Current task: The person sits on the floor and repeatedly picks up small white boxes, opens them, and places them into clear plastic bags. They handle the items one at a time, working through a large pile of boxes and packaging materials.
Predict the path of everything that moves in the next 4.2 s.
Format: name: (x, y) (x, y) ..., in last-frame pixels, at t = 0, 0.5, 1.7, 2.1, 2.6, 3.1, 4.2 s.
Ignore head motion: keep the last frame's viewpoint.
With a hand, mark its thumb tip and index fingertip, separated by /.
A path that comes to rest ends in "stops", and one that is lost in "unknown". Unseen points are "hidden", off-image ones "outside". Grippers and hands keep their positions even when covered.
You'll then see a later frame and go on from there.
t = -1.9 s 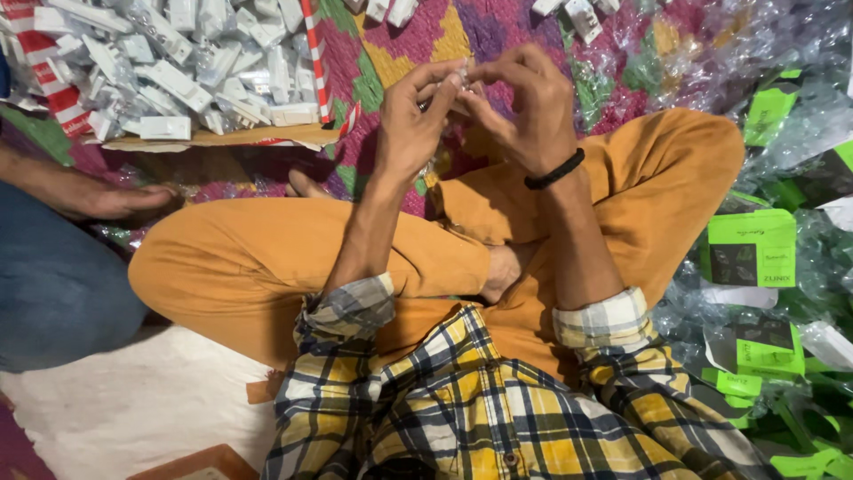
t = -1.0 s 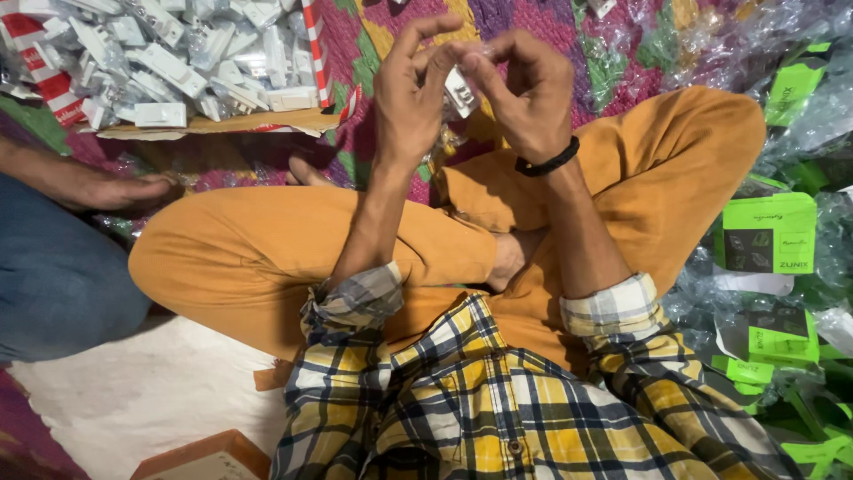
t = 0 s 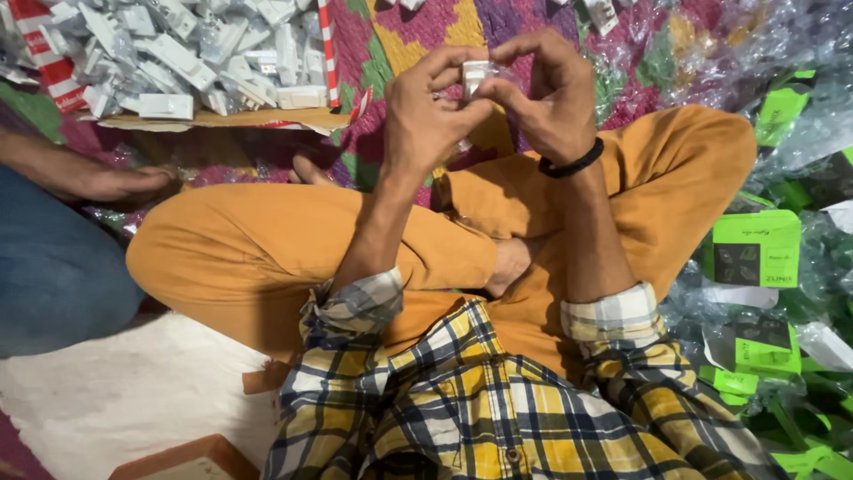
small white switch in clear wrapper: (476, 77) (486, 95) (478, 71) (501, 133) hidden hidden hidden
left hand: (485, 94)/(480, 53) (491, 104)/(497, 52) (479, 81)/(476, 56) (442, 56)/(435, 43) (450, 91)/(437, 87) (40, 61)/(66, 35) outside
right hand: (493, 73)/(506, 52) (537, 42)/(531, 54) (490, 83)/(498, 61) (515, 113)/(521, 102) (609, 96)/(612, 80) (595, 141)/(601, 120) (635, 92)/(646, 80)

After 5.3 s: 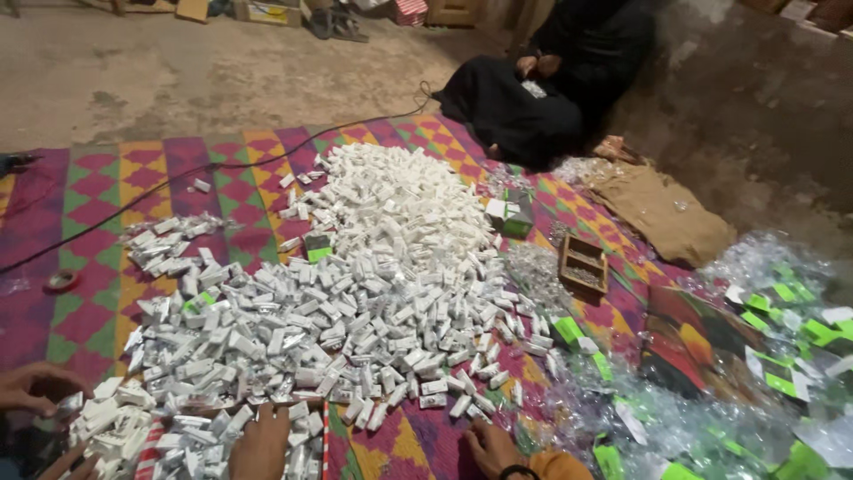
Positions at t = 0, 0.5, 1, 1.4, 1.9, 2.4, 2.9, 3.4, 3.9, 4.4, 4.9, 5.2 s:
small white switch in clear wrapper: hidden (297, 421) (382, 456) (410, 469) (399, 446) outside outside outside outside outside stops
left hand: (277, 433)/(279, 412) (307, 417)/(305, 397) (371, 462)/(376, 451) (407, 475)/(401, 465) (396, 455)/(390, 457) (377, 464)/(390, 458) (385, 464)/(398, 462) (389, 470)/(404, 475) (391, 470)/(406, 476) (388, 479)/outside (386, 475)/outside (393, 479)/(396, 478)
right hand: (466, 426)/(471, 426) (462, 432)/(464, 432) (466, 439)/(463, 436) (466, 449)/(462, 444) (432, 451)/(434, 443) (437, 467)/(430, 463) (421, 470)/(417, 454) outside/(416, 478) outside outside outside (441, 475)/(434, 471)

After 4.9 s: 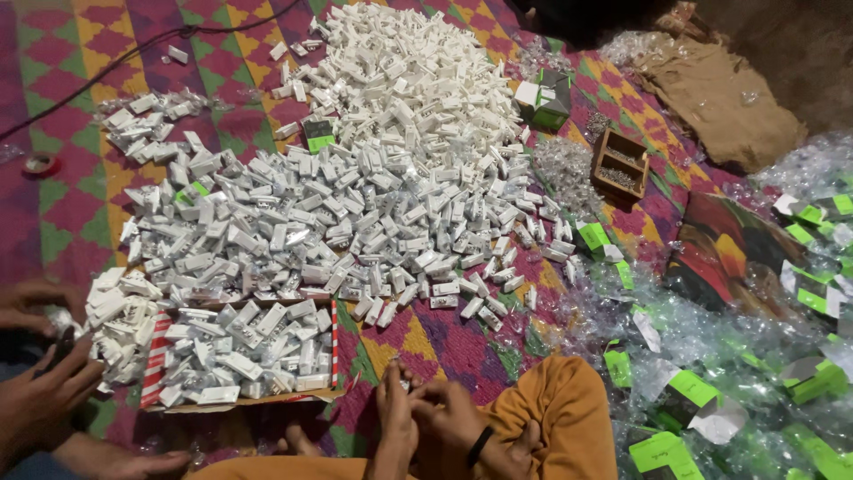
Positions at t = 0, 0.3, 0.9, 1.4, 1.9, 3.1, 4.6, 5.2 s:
small white switch in clear wrapper: (404, 387) (406, 389) (421, 369) (421, 372) (422, 371) (449, 361) (429, 366) (455, 334)
left hand: (392, 367)/(404, 372) (399, 371)/(402, 370) (429, 369)/(429, 370) (419, 374)/(422, 357) (428, 372)/(424, 358) (417, 392)/(421, 379) (426, 370)/(423, 358) (409, 366)/(405, 356)
right hand: (410, 401)/(411, 399) (446, 373)/(439, 369) (439, 369)/(441, 365) (443, 352)/(447, 352) (450, 356)/(448, 352) (465, 339)/(465, 342) (463, 360)/(465, 339) (471, 340)/(471, 324)

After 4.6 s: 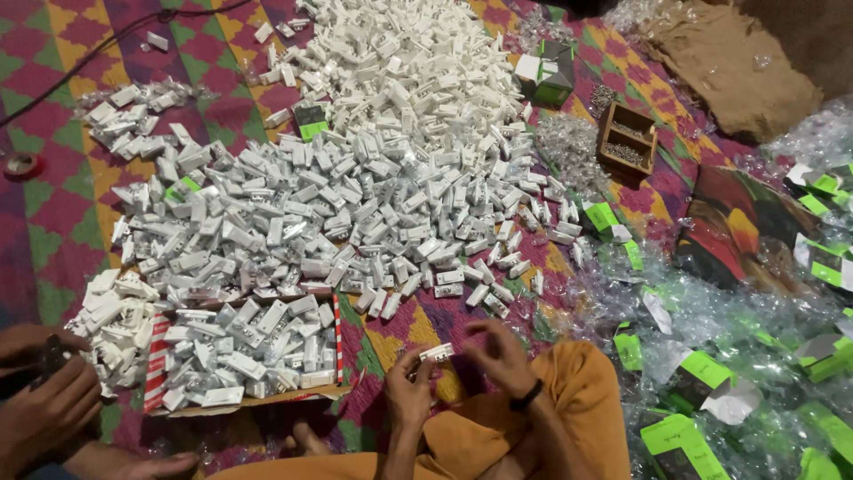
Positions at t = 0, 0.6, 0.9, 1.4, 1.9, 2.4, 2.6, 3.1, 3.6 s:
small white switch in clear wrapper: (436, 353) (462, 322) hidden hidden hidden hidden hidden hidden hidden
left hand: (433, 358)/(429, 345) (415, 354)/(411, 344) (415, 353)/(410, 345) (417, 357)/(413, 352) (309, 368)/(288, 346) (320, 374)/(302, 362) (321, 374)/(304, 374) (309, 345)/(287, 337) (256, 462)/(223, 450)
right hand: (470, 348)/(472, 326) (478, 327)/(478, 311) (493, 300)/(505, 273) (492, 324)/(495, 300) (493, 302)/(503, 284) (501, 299)/(494, 285) (487, 301)/(484, 289) (473, 307)/(468, 301) (491, 310)/(490, 301)

